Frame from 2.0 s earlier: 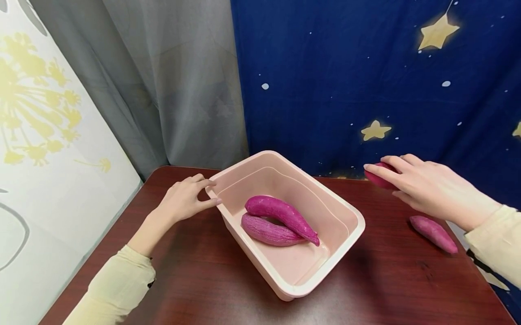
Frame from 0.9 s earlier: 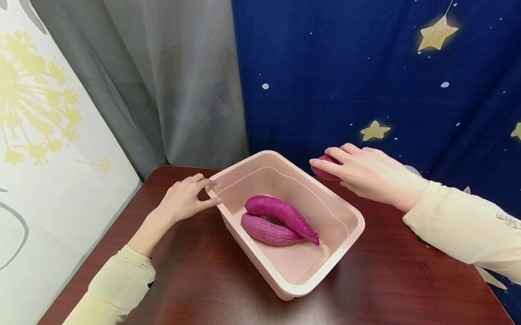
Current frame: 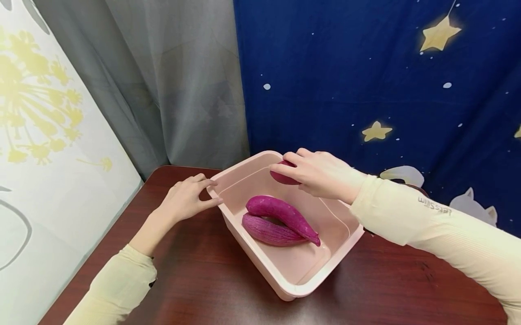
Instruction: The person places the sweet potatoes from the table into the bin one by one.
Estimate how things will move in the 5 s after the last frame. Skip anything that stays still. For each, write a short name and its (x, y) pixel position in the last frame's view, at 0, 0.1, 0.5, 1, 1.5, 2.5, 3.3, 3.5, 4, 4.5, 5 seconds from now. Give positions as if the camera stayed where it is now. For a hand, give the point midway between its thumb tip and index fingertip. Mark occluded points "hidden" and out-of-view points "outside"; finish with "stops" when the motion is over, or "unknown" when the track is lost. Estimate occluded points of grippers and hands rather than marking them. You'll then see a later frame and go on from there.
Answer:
short plump dark red sweet potato: hidden (284, 175) (274, 183) (266, 195) (262, 211) (265, 232) (277, 249) (294, 257) stops

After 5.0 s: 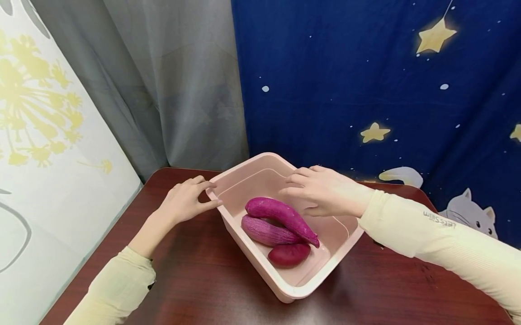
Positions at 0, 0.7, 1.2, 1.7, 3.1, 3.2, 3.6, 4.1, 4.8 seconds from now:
right hand: (287, 202) (319, 194) (339, 190) (363, 191) (397, 208) (398, 209) (400, 214) (404, 221) (411, 230)

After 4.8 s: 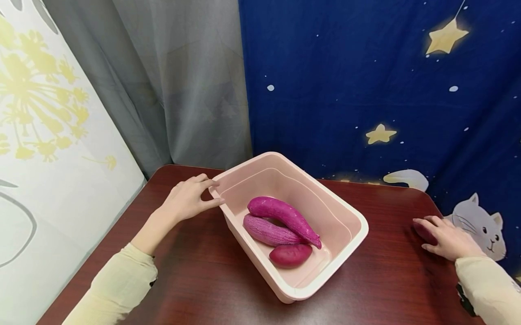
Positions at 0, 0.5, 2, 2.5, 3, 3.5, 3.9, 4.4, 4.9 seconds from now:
tapered purple-red sweet potato: (436, 238) (436, 239) (437, 238) (434, 232) (430, 222) (424, 215) (419, 211) (419, 206) (417, 199)
right hand: (415, 234) (422, 239) (422, 234) (420, 228) (416, 219) (410, 214) (405, 211) (407, 208) (406, 202)

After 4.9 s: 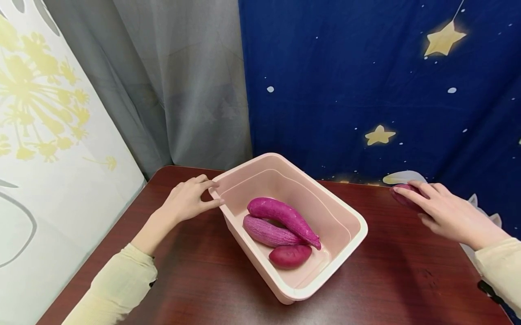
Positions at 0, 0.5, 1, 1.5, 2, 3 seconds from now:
tapered purple-red sweet potato: (414, 200) (409, 192) (398, 184) (384, 176) (366, 168) (325, 165)
right hand: (405, 202) (398, 193) (389, 186) (378, 180) (361, 171) (322, 168)

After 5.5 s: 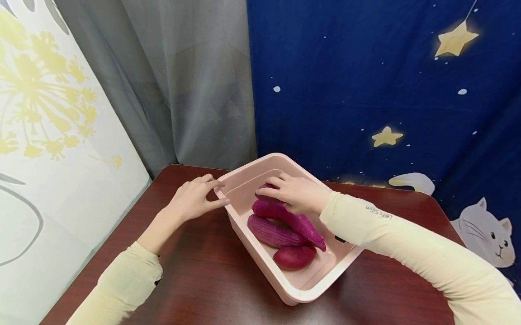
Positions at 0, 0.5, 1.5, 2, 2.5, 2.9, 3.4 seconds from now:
tapered purple-red sweet potato: (276, 196) (274, 211) (278, 234) (280, 235) (286, 244) stops
right hand: (265, 200) (267, 213) (270, 229) (269, 224) (272, 211) (284, 197) (306, 192)

